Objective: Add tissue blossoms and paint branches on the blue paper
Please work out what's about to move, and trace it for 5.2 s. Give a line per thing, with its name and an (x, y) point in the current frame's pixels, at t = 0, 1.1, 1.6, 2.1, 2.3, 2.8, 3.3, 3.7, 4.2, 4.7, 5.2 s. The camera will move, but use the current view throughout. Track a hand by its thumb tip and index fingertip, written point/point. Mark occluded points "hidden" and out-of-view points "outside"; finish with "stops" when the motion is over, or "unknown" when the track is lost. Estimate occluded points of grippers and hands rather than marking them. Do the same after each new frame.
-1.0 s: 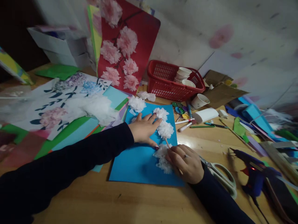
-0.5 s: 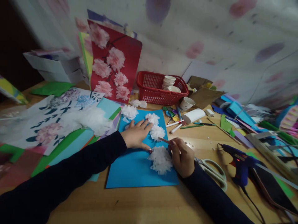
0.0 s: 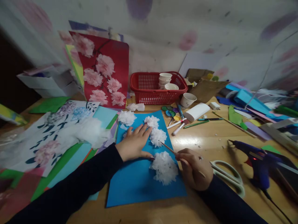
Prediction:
wooden craft stick: (171, 151) (184, 148) (181, 145) (187, 143) (190, 144) (188, 144) (190, 142) (189, 145) (193, 143) (190, 144) (185, 144)
small white tissue square: hidden hidden hidden (139, 145) (157, 150) (158, 151) (157, 148) (156, 150) (156, 139) (161, 137) (161, 137)
left hand: (152, 157)/(151, 128) (106, 116)/(111, 117) (108, 143)/(106, 146) (136, 146)/(132, 137) (155, 147)/(152, 145) (159, 148)/(155, 139) (160, 150)/(153, 139) (155, 143)/(153, 137) (156, 137)/(152, 126) (158, 136)/(160, 123) (157, 136)/(161, 121)
right hand: (181, 159)/(174, 158) (183, 148)/(176, 148) (181, 146)/(175, 149) (196, 138)/(186, 145) (197, 135)/(188, 144) (195, 136)/(187, 144) (199, 133)/(190, 140) (195, 137)/(187, 146) (196, 139)/(187, 144) (191, 139)/(183, 145) (186, 140)/(181, 147)

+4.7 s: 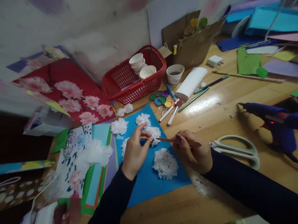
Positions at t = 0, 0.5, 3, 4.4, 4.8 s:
wooden craft stick: (178, 141) (174, 142) (179, 137) (168, 135) (156, 133)
left hand: (150, 138)/(147, 124) (149, 138)/(147, 122) (144, 163)/(144, 150) (139, 166)/(137, 149) (132, 142)/(137, 131)
right hand: (177, 136)/(173, 143) (173, 139)/(171, 145) (181, 129)/(177, 141) (171, 153)/(164, 142) (156, 131)/(151, 129)

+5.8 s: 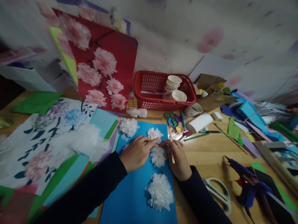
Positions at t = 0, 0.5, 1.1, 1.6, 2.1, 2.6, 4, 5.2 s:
wooden craft stick: (172, 147) (171, 147) (173, 147) (171, 148) (169, 148) (171, 145) (210, 185) (203, 173)
left hand: (147, 150)/(159, 139) (148, 148)/(157, 135) (150, 151)/(160, 136) (150, 150)/(160, 138) (149, 150)/(157, 139) (134, 134)/(133, 133) (110, 194)/(109, 181) (122, 190)/(120, 177)
right hand: (169, 149)/(161, 146) (167, 147)/(159, 145) (169, 148)/(162, 149) (167, 149)/(159, 145) (166, 151)/(159, 148) (167, 148)/(162, 148) (203, 181)/(197, 174) (257, 208)/(283, 217)

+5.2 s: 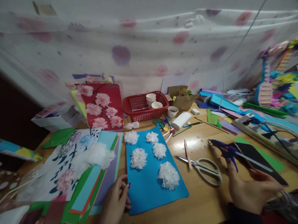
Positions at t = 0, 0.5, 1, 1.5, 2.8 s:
wooden craft stick: (188, 154) (188, 154) (188, 154) (187, 149) (185, 139)
left hand: (129, 184)/(128, 179) (143, 167)/(147, 152) (136, 164)/(142, 151) (129, 156)/(129, 150) (117, 166)/(115, 160)

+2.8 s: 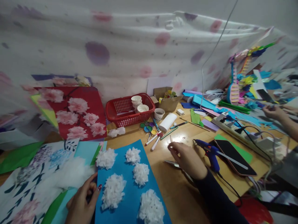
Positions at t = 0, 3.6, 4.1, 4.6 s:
pale-handled scissors: (179, 167) hidden (192, 171) (196, 175)
black and teal pen: (178, 125) (157, 161) (118, 184) (119, 181)
left hand: (99, 185)/(97, 176) (115, 183)/(111, 165) (104, 204)/(110, 191) (114, 194)/(119, 190)
right hand: (170, 147)/(168, 150) (164, 171)/(165, 170) (183, 179)/(179, 168) (192, 173)/(196, 167)

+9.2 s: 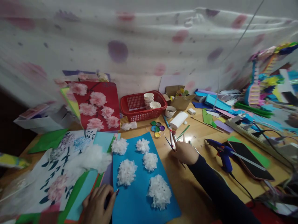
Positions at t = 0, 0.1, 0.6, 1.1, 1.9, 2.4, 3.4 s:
thin blue paintbrush: (169, 143) (169, 143) (192, 137) (167, 114) (167, 115) (167, 116) (171, 113)
left hand: (114, 193)/(114, 199) (115, 193)/(114, 199) (126, 158)/(124, 158) (116, 141)/(118, 144) stops
right hand: (174, 151)/(175, 152) (174, 151)/(175, 152) (190, 137)/(189, 140) (165, 115)/(164, 116) (165, 117)/(163, 117) (165, 118)/(163, 117) (166, 114)/(168, 116)

